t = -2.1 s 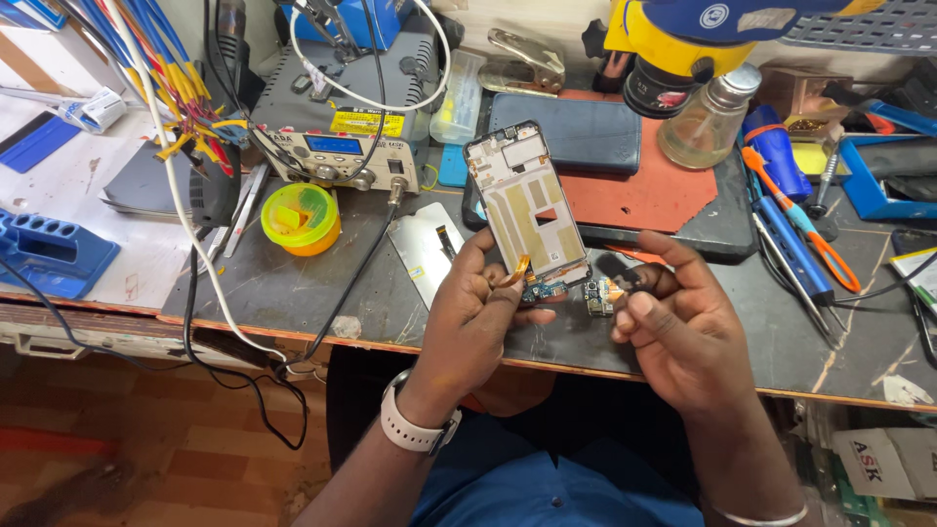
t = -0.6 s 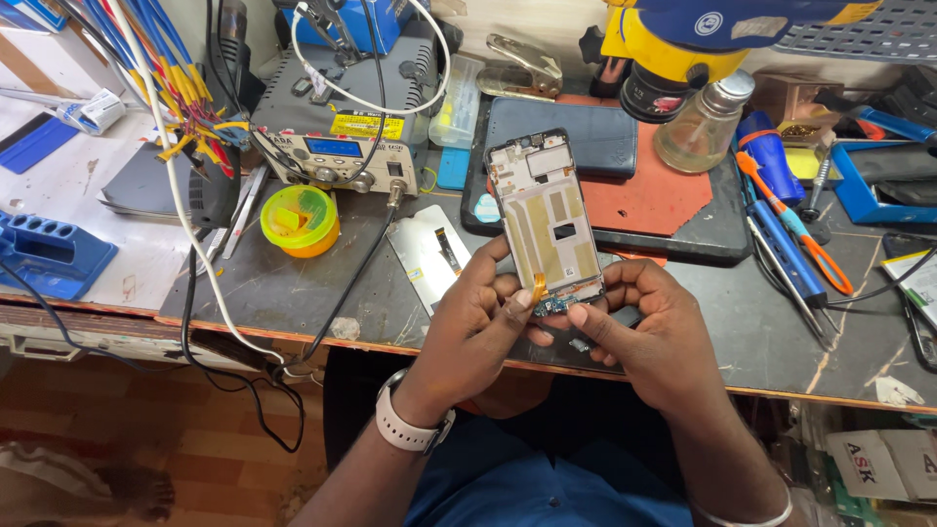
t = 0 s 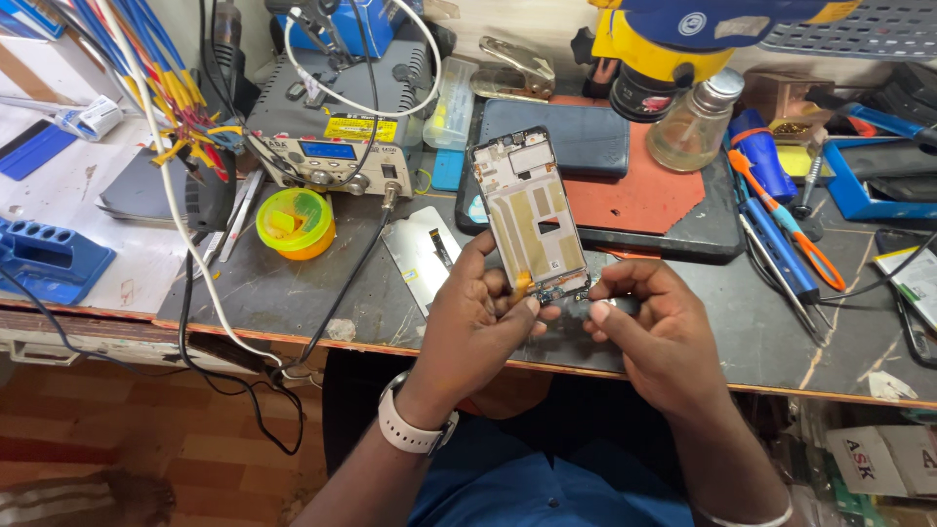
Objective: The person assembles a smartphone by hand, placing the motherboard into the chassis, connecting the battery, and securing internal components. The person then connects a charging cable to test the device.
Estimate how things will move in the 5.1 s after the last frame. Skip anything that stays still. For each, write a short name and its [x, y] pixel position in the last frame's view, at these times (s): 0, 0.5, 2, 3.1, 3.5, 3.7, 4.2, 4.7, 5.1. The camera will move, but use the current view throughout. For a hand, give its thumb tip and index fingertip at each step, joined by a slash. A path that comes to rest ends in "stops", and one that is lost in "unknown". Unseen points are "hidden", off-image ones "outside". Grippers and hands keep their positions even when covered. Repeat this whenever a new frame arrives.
smartphone chassis: [530, 214] [546, 219] [538, 213] [544, 215] [542, 218] [549, 221] [550, 228] [537, 241] [536, 243]
small black speaker module: hidden hidden [570, 294] [566, 291] [564, 299] [566, 301] [561, 304] [560, 314] [561, 316]
left hand: [531, 302]/[509, 226] [541, 308]/[527, 236] [526, 291]/[522, 217] [530, 300]/[525, 232] [530, 306]/[528, 239] [534, 306]/[528, 238] [539, 315]/[525, 247] [549, 306]/[522, 276] [547, 306]/[519, 276]
right hand: [596, 307]/[601, 273] [563, 307]/[561, 302] [602, 315]/[601, 293] [584, 296]/[598, 278] [595, 292]/[589, 283] [593, 298]/[588, 289] [584, 295]/[577, 287] [574, 308]/[568, 302] [580, 308]/[571, 302]

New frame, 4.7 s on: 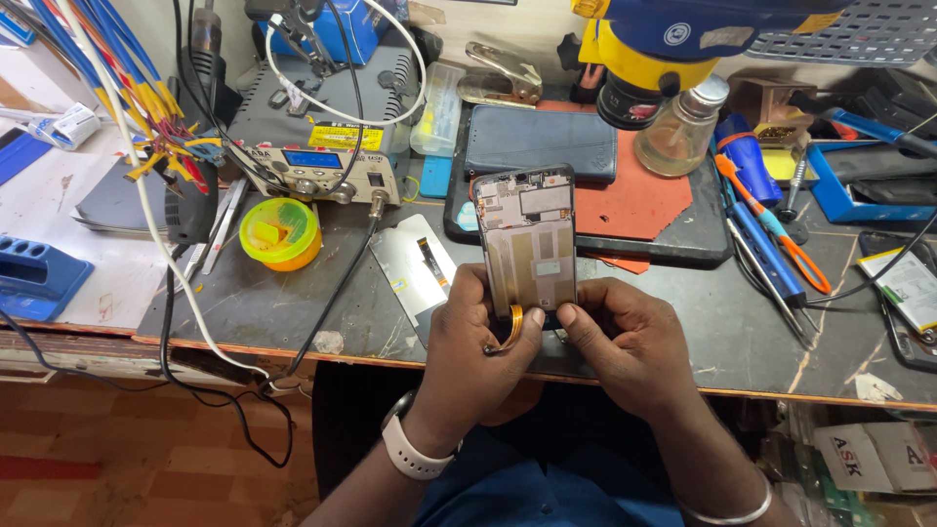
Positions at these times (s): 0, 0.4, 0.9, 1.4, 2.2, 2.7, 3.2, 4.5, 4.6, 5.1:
smartphone chassis: [527, 247] [526, 249] [517, 245] [490, 243] [547, 266] [562, 290] [561, 296] [560, 317] stops
small black speaker module: [550, 321] [551, 323] [552, 320] [536, 310] [547, 344] [555, 368] [546, 374] [547, 387] stops
left hand: [540, 313]/[512, 284] [538, 313]/[509, 283] [525, 315]/[511, 275] [504, 310]/[485, 263] [517, 309]/[515, 311] [539, 317]/[522, 342] [533, 321]/[528, 329] [534, 316]/[554, 286] [544, 326]/[559, 289] [534, 325]/[551, 298]
right hand: [565, 314]/[558, 308] [570, 314]/[562, 308] [600, 294]/[579, 284] [585, 336]/[603, 275] [528, 324]/[562, 232] [543, 277]/[572, 228] [544, 267]/[555, 239] [554, 281]/[560, 267] [556, 279]/[562, 266] [552, 288]/[555, 268]

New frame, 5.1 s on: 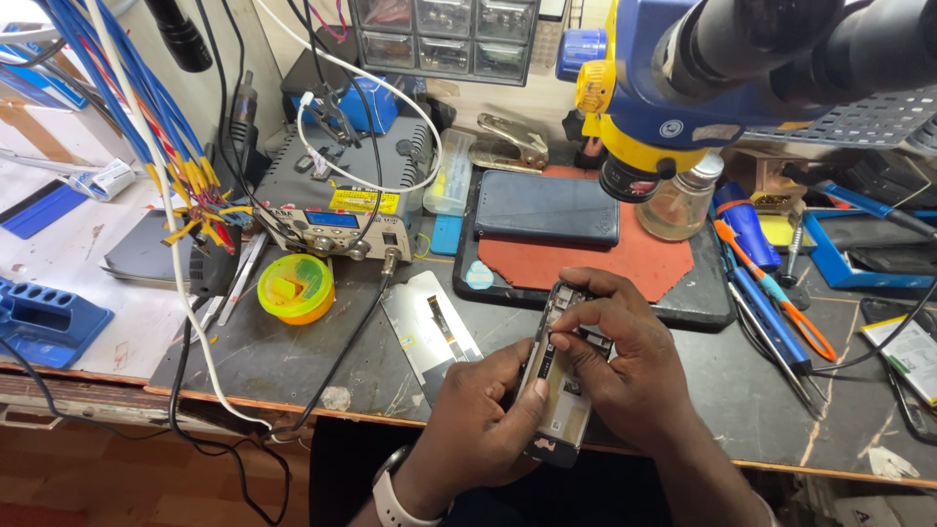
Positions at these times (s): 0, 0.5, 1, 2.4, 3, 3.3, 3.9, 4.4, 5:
smartphone chassis: [564, 373] [564, 377] [561, 379] [542, 363] [543, 362] [546, 364] [540, 363] [540, 370] [544, 392]
small black speaker module: [553, 451] [550, 451] [550, 451] [535, 433] [539, 433] [537, 437] [534, 437] [532, 444] [549, 467]
phone motherboard with copper shield: hidden hidden hidden [560, 290] [558, 296] [571, 288] [552, 303] [551, 307] [547, 328]
left hand: [540, 385]/[556, 357] [540, 386]/[557, 352] [543, 392]/[556, 360] [518, 368]/[530, 320] [518, 370]/[524, 320] [520, 372]/[531, 321] [517, 370]/[525, 315] [514, 380]/[514, 296] [519, 316]/[523, 324]
right hand: [557, 346]/[560, 326] [564, 344]/[565, 314] [557, 340]/[575, 310] [597, 293]/[589, 287] [594, 295]/[590, 288] [606, 299]/[606, 291] [586, 304]/[584, 293] [570, 314]/[579, 289] [572, 321]/[563, 304]

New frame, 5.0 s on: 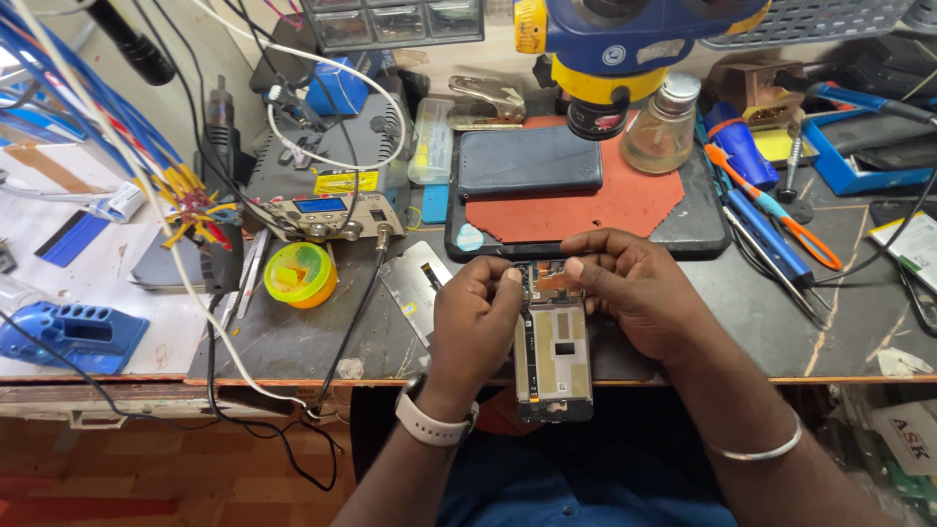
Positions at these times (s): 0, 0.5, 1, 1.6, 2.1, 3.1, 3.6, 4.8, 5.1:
smartphone chassis: [553, 341] [547, 352] [550, 346] [551, 331] [549, 331] [544, 327] stops
small black speaker module: [565, 410] [568, 416] [572, 410] [566, 397] [565, 397] [560, 395] stops
left hand: [518, 272]/[525, 279] [526, 281]/[521, 276] [524, 280]/[521, 275] [519, 293]/[520, 251] [519, 292]/[518, 254] [509, 294]/[510, 248] stops
right hand: [572, 269]/[563, 254] [570, 267]/[550, 268] [568, 292]/[548, 282] [576, 273]/[556, 271] [572, 275]/[553, 272] [568, 275]/[546, 269] stops

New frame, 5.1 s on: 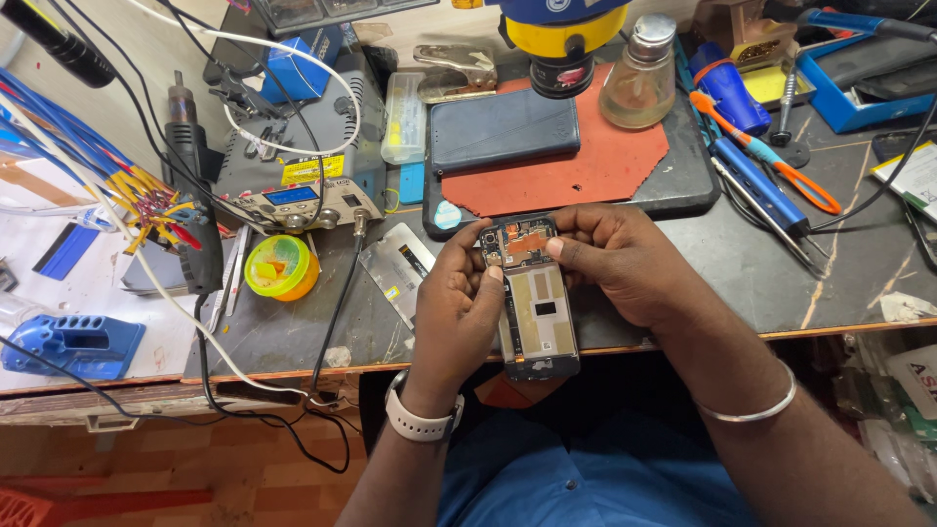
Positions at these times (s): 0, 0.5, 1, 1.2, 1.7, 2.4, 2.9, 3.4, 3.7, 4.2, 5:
smartphone chassis: [531, 299] [532, 297] [529, 292] [528, 293] [529, 296] [528, 297] [530, 299] [529, 301] [531, 299] [551, 293] [559, 305]
small black speaker module: [550, 366] [549, 366] [545, 361] [545, 361] [547, 365] [544, 366] [548, 369] [547, 373] [549, 370] [567, 363] [576, 374]
phone motherboard with copper shield: [521, 243] [521, 241] [522, 238] [520, 239] [520, 239] [519, 241] [521, 242] [523, 243] [524, 240] [545, 239] [547, 244]
left hand: [497, 269]/[490, 221] [494, 275]/[482, 221] [496, 273]/[496, 262] [496, 271]/[496, 264] [498, 268]/[489, 263] [496, 271]/[488, 265] [496, 270]/[480, 253] [497, 266]/[477, 249] [498, 267]/[483, 236] [517, 279]/[513, 237] [536, 299]/[520, 237]
right hand: [550, 246]/[528, 238] [551, 245]/[531, 238] [556, 241]/[536, 235] [553, 245]/[535, 236] [551, 249]/[533, 239] [551, 251]/[532, 239] [554, 252]/[536, 242] [553, 251]/[534, 240] [557, 247]/[539, 242] [544, 261]/[538, 226] [544, 272]/[545, 238]

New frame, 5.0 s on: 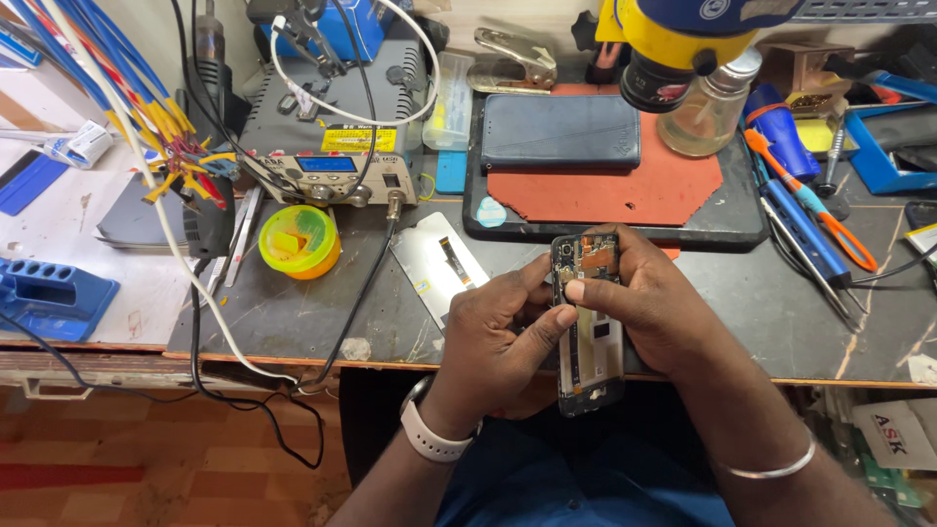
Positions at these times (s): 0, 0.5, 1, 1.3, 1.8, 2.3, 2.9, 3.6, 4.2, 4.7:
smartphone chassis: [589, 322] [587, 322] [581, 320] [578, 325] [578, 329] [578, 326] [574, 310] [570, 303] [556, 279] [555, 295]
small black speaker module: [599, 395] [602, 395] [591, 394] [588, 395] [589, 400] [591, 399] [586, 381] [585, 369] hidden hidden
phone motherboard with copper shield: [584, 258] [583, 255] [580, 256] [581, 261] [578, 265] [575, 263] [571, 248] [565, 241] [545, 229] [539, 244]
left hand: [572, 314]/[560, 247] [572, 310]/[563, 245] [561, 307]/[557, 250] [564, 317]/[557, 259] [566, 329]/[554, 261] [564, 327]/[555, 254] [553, 296]/[547, 247] [547, 290]/[546, 235] [525, 277]/[514, 249] [533, 303]/[521, 269]
right hand: [576, 286]/[573, 250] [575, 278]/[572, 243] [567, 286]/[570, 226] [570, 300]/[573, 223] [565, 301]/[563, 252] [565, 295]/[556, 260] [561, 278]/[561, 241] [549, 262]/[559, 238] [523, 335]/[571, 248] [536, 358]/[550, 266]

